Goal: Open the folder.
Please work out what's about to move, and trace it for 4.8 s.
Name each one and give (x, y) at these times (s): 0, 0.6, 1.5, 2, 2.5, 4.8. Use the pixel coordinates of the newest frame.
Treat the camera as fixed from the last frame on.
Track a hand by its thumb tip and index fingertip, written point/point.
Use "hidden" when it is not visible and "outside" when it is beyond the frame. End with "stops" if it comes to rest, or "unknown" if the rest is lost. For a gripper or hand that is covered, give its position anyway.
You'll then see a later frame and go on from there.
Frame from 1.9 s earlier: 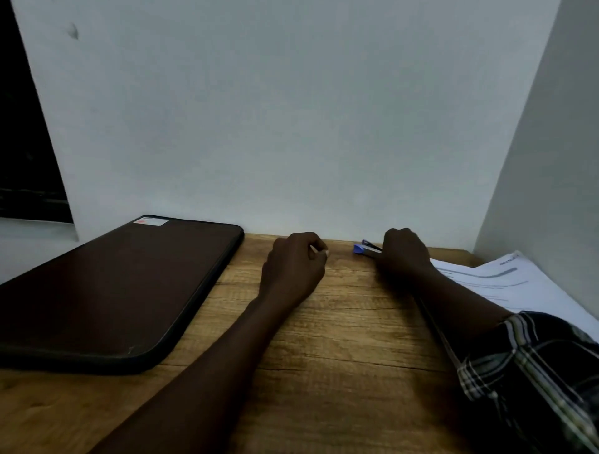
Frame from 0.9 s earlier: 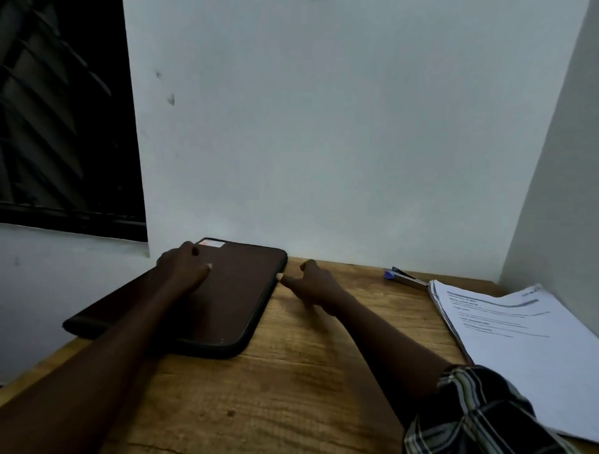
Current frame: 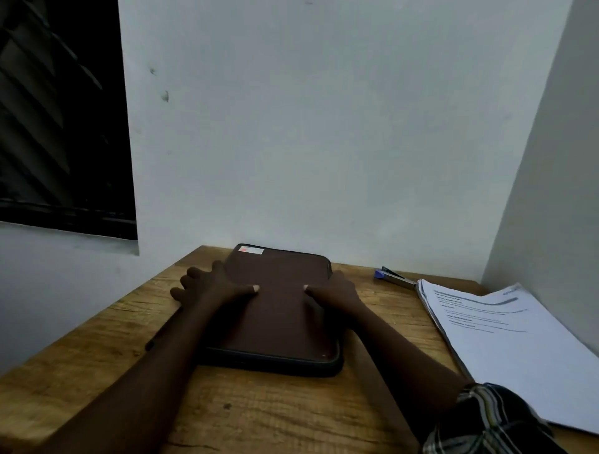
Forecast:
black and brown zip folder: (267, 309) (321, 318) (358, 190) (338, 262) (321, 322) (281, 328)
left hand: (260, 286)/(219, 272) (280, 286)/(257, 281) (297, 205)/(266, 173) unknown
right hand: (302, 284)/(330, 279) (359, 290)/(377, 292) (395, 211)/(408, 197) unknown

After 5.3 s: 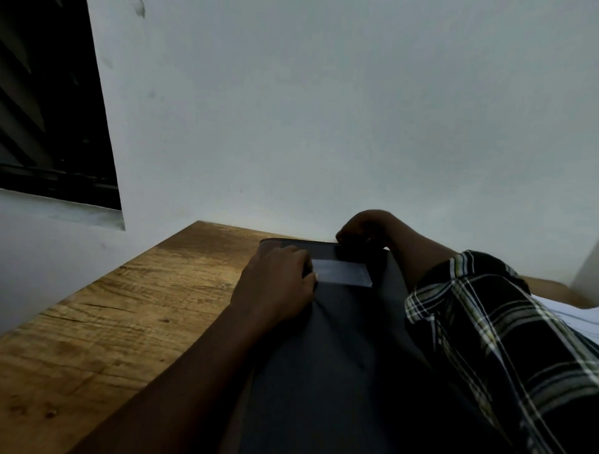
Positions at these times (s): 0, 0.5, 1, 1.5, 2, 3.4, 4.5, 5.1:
black and brown zip folder: (332, 346) (341, 348) (343, 350) (347, 351) (351, 353) (361, 370) (363, 371) (338, 355)
left hand: (319, 265)/(312, 267) (321, 268)/(315, 265) (320, 269)/(314, 267) (319, 267)/(313, 265) (318, 268)/(311, 268) (317, 272)/(309, 276) (309, 271)/(306, 278) (298, 263)/(274, 247)
right hand: (346, 240)/(353, 243) (382, 248)/(389, 254) (413, 268)/(422, 272) (415, 273)/(413, 280) (442, 306)/(444, 316) outside outside (431, 350)/(452, 325)

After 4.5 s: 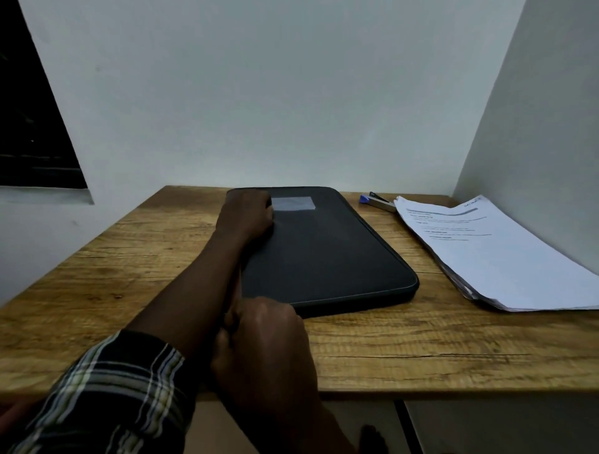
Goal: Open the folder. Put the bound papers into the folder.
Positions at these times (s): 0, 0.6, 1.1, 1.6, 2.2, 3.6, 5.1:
black and brown zip folder: (309, 248) (299, 258) (323, 256) (346, 262) (349, 235) (260, 267) (256, 251)
left hand: (268, 203)/(267, 209) (260, 198)/(240, 191) (285, 205)/(262, 203) (311, 208)/(288, 209) (343, 96)/(322, 112) (155, 232)/(121, 223) (412, 205)/(400, 200)
right hand: (219, 330)/(233, 335) (339, 219)/(352, 207) (358, 215)/(371, 208) (377, 216)/(395, 210) (377, 107)/(377, 106) (227, 227)/(237, 207) (465, 192)/(455, 184)

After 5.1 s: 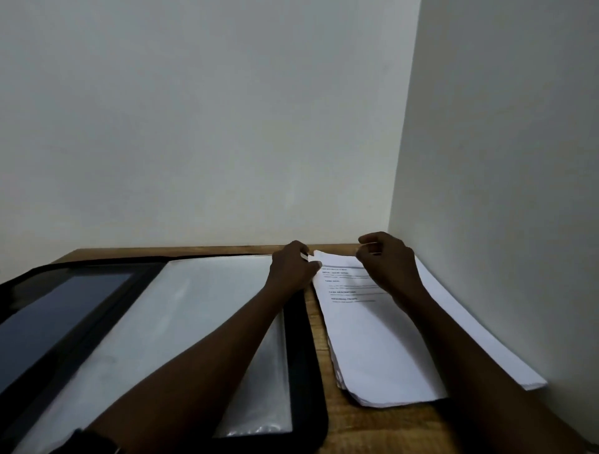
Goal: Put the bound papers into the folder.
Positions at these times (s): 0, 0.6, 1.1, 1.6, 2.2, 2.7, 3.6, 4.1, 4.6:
stapled printed papers: (393, 323) (398, 324) (342, 267) (263, 164) (220, 184) (204, 201) (311, 168) (306, 177) (308, 166)
left hand: (320, 263)/(311, 257) (336, 266)/(317, 242) (291, 221)/(292, 214) (244, 195)/(253, 187) (215, 204)/(212, 187) (192, 217)/(188, 211) (235, 257)/(234, 255) (224, 259)/(228, 256) (212, 255)/(221, 248)
right hand: (367, 248)/(359, 239) (377, 246)/(378, 235) (371, 227)/(406, 220) (319, 178)/(319, 173) (285, 192)/(289, 181) (276, 277)/(274, 275) (311, 229)/(317, 225) (310, 233)/(316, 226) (311, 226)/(317, 218)

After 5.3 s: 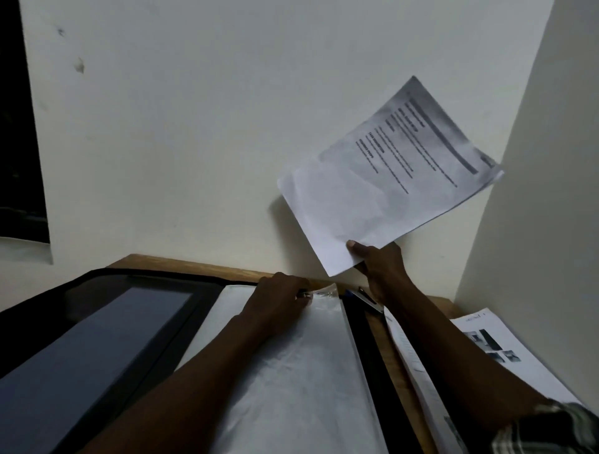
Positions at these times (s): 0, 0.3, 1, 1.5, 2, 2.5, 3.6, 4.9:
stapled printed papers: (384, 178) (336, 186) (319, 221) (303, 231) (301, 234) (297, 236) (287, 247) (293, 278)
left hand: (305, 294)/(308, 295) (303, 293)/(314, 280) (264, 292)/(265, 291) (238, 286)/(237, 285) (248, 289)/(243, 285) (241, 283)/(241, 284) (248, 284)/(249, 286) (281, 285)/(272, 286)
right hand: (347, 244)/(357, 234) (321, 253)/(328, 239) (325, 274)/(324, 262) (324, 281)/(322, 266) (324, 282)/(322, 264) (321, 281)/(319, 259) (311, 280)/(313, 279) (328, 266)/(334, 275)

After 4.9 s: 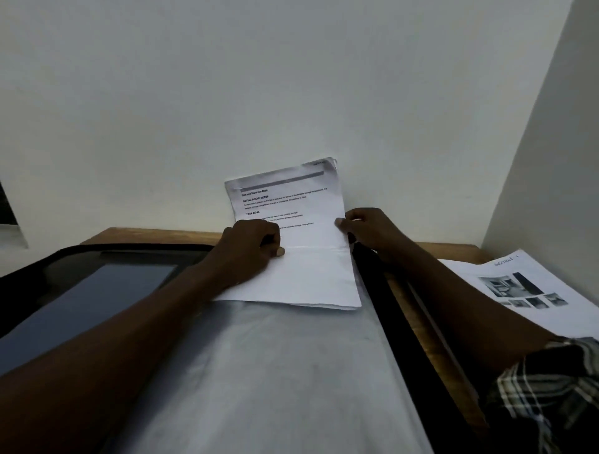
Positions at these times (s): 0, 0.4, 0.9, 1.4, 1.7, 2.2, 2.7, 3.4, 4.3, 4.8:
stapled printed papers: (295, 239) (291, 259) (287, 282) (287, 309) (289, 314) (277, 335) (274, 344) (272, 351) (276, 349) (274, 377)
left hand: (281, 249)/(271, 251) (283, 250)/(273, 249) (284, 247)/(273, 247) (286, 252)/(276, 251) (286, 251)/(275, 250) (282, 250)/(274, 250) (285, 251)/(274, 251) (281, 246)/(273, 249) (292, 241)/(286, 235) (278, 273)/(267, 231)
right hand: (335, 221)/(343, 231) (332, 239)/(346, 247) (329, 240)/(334, 245) (330, 238)/(329, 221) (338, 230)/(322, 226) (325, 241)/(314, 238) (319, 245)/(311, 240) (298, 258)/(312, 264) (317, 245)/(321, 227) (334, 335)/(321, 329)

